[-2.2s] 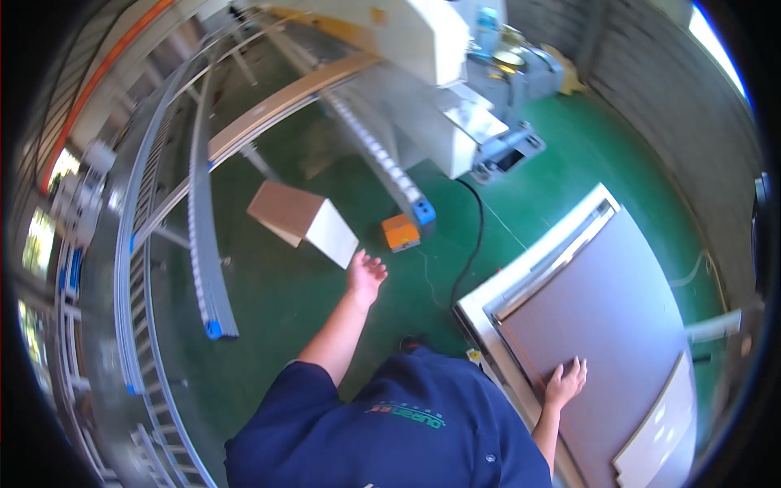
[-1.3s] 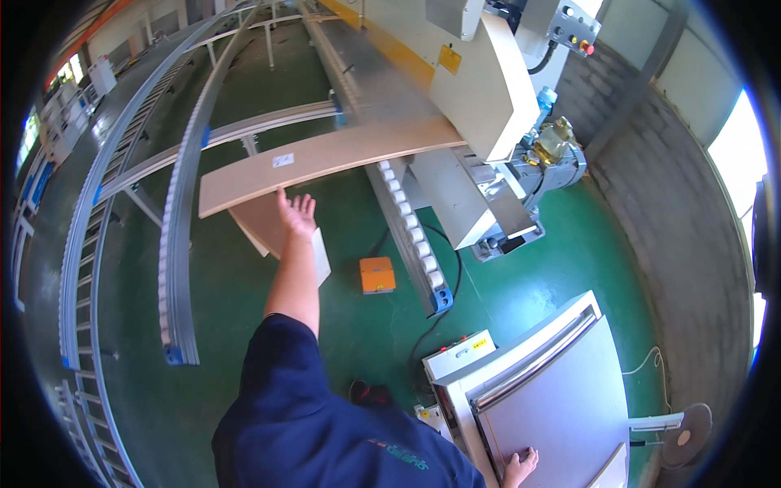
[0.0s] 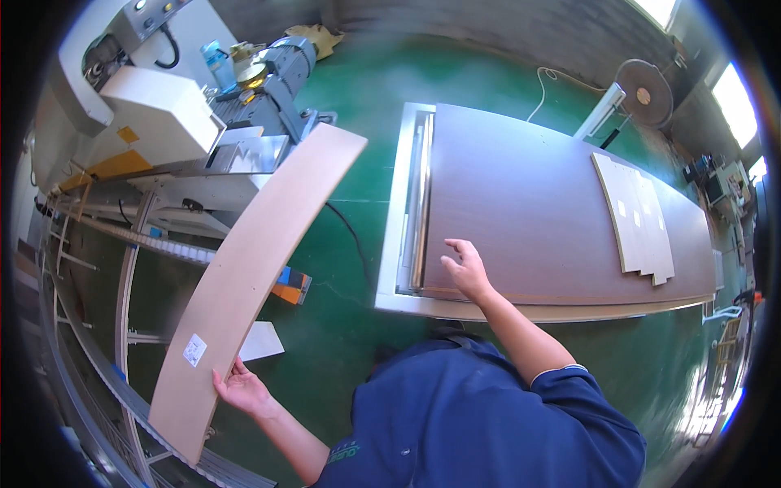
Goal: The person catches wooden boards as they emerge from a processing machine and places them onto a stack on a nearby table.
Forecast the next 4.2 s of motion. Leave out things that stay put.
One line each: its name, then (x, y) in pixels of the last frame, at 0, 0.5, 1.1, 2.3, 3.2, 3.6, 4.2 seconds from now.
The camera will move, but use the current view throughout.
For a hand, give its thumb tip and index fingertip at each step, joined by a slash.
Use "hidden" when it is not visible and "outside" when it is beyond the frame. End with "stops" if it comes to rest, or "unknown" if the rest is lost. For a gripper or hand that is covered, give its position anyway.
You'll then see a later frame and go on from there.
long narrow wooden board: (244, 271) (514, 237) (590, 257) (596, 238) (600, 193) (599, 174) (613, 204)
left hand: (212, 371)/(212, 355) (218, 326)/(228, 305) (494, 203)/(492, 203) (542, 215)/(535, 209) (417, 298)/(420, 294) (389, 309)/(395, 307) (225, 305)/(237, 307)
right hand: (445, 258)/(449, 241) (565, 235)/(561, 231) (598, 371)/(586, 378) (602, 374)/(592, 369) (591, 239)/(599, 229) (595, 225)/(602, 223) (578, 257)/(589, 249)

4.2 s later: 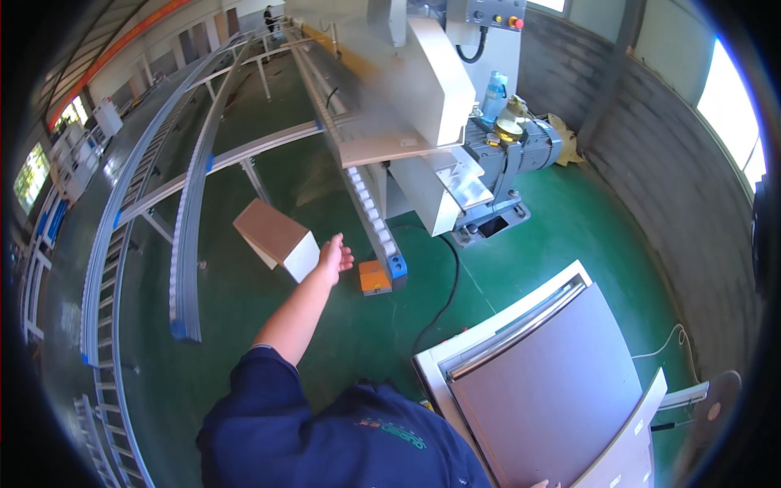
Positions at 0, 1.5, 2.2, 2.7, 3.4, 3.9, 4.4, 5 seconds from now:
short wooden board with drilled holes: (393, 148) (466, 262) (597, 485) outside outside outside stops
left hand: (340, 234)/(343, 245) (371, 311)/(381, 287) (495, 444)/(501, 438) (451, 423)/(453, 425) (447, 425)/(448, 428) (413, 390)/(414, 392) (365, 385)/(360, 384) (364, 373)/(360, 373)
right hand: (549, 479)/(561, 482) (520, 409)/(526, 404) (546, 475)/(549, 470) outside outside (516, 448)/(531, 442) (520, 432)/(533, 426) (521, 432)/(533, 427)

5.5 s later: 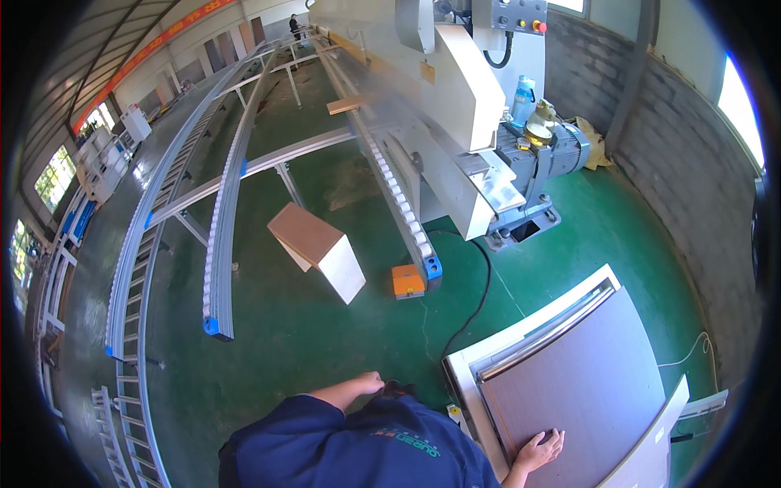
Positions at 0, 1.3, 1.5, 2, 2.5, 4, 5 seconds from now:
medium narrow wooden board: (356, 102) (356, 102) (356, 102) (356, 102) (432, 171) outside outside
left hand: (383, 384)/(379, 382) (377, 339)/(374, 342) (362, 303)/(362, 308) (343, 216)/(344, 226) (373, 205)/(376, 209) (499, 429)/(498, 435) (480, 426)/(479, 435)

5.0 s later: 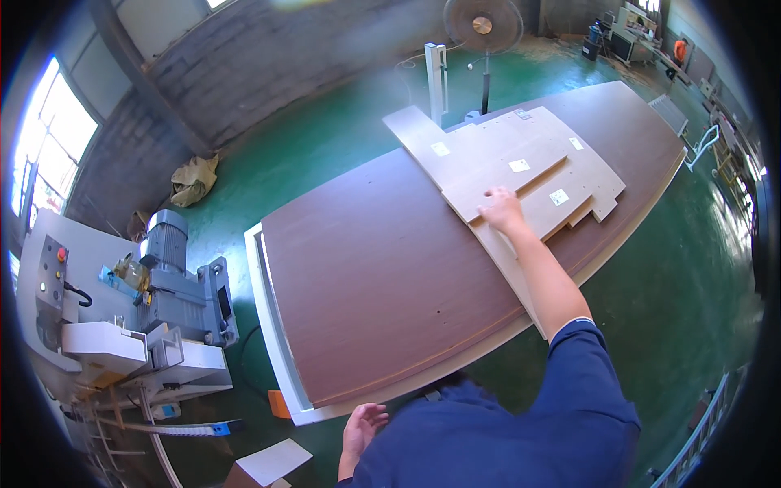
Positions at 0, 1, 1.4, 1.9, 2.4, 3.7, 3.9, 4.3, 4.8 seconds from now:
short wooden board with drilled holes: (549, 210) (549, 210) (544, 207) (549, 204) (524, 226) stops
medium narrow wooden board: (509, 174) (529, 175) (522, 176) stops
short wooden board with drilled holes: hidden (140, 405) (140, 405) (140, 405) (140, 405) (154, 399) (162, 401) (165, 423) (308, 362)
left hand: (360, 408)/(373, 405) (358, 422)/(368, 417) (356, 418)/(365, 415) (354, 417)/(364, 414) (361, 422)/(366, 419) (178, 433)/(184, 431) (187, 440)/(192, 435) (211, 459)/(206, 446) (328, 389)/(339, 362)
right hand: (481, 206)/(489, 196) (478, 204)/(493, 195) (495, 234)/(505, 210) (496, 223)/(505, 201) (463, 263)/(461, 243) (425, 363)/(431, 347) (417, 363)/(425, 347) (380, 366)/(383, 350) (358, 339)/(367, 318)

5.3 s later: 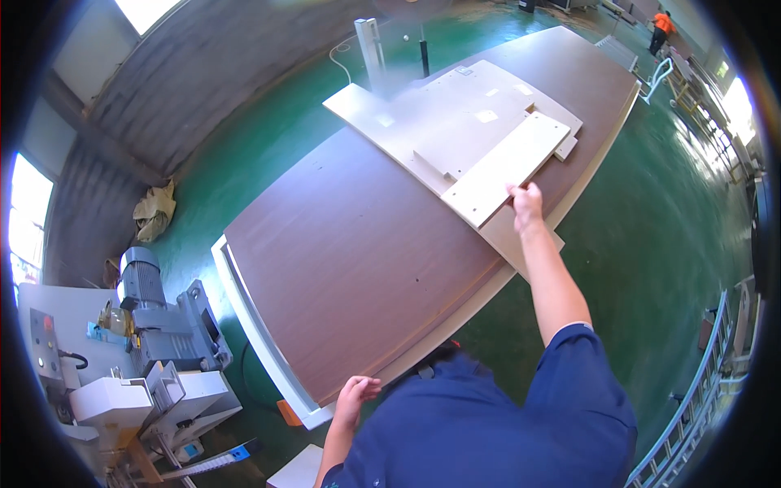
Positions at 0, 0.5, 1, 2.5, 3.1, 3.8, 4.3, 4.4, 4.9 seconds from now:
short wooden board with drilled holes: (508, 168) (503, 155) (505, 152) (498, 156) stops
square wooden panel: (144, 460) (144, 460) (144, 460) (177, 440) (189, 438) (216, 393) (291, 323) (306, 312) (322, 264)
left hand: (365, 381)/(372, 381) (368, 393)/(378, 391) (374, 393)/(382, 391) (219, 456)/(233, 461) (241, 441)/(256, 441) (265, 440)/(259, 423) (312, 390)/(311, 369) (321, 378)/(319, 355) (288, 345)/(293, 350)
right hand: (507, 186)/(509, 181) (511, 170)/(529, 171) (502, 168)/(520, 166) (421, 238)/(422, 229) (235, 399)/(239, 387) (272, 382)/(265, 366) (377, 357)/(377, 333) (391, 353)/(392, 329) (440, 315)/(449, 312)

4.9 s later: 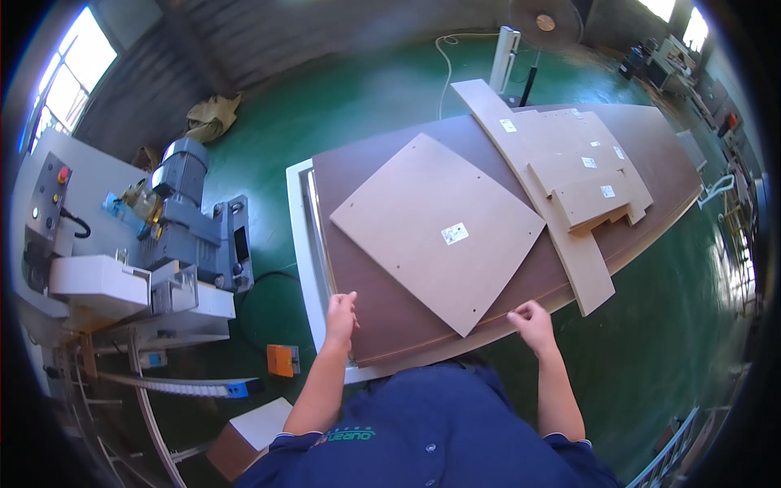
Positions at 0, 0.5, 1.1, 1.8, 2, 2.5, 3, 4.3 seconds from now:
square wooden panel: (95, 379) (95, 379) (95, 379) (95, 379) (95, 379) (95, 379) (95, 379) (174, 355)
left hand: (352, 292)/(352, 300) (354, 323)/(357, 323) (322, 349)/(330, 348) (322, 367)/(330, 368) (328, 385)/(336, 385) (290, 417)/(300, 415) (226, 419)/(236, 416) (236, 389)/(247, 394)
right hand: (510, 314)/(516, 314) (449, 287)/(450, 264) (398, 305)/(399, 273) (392, 304)/(395, 272) (392, 304)/(395, 272) unknown

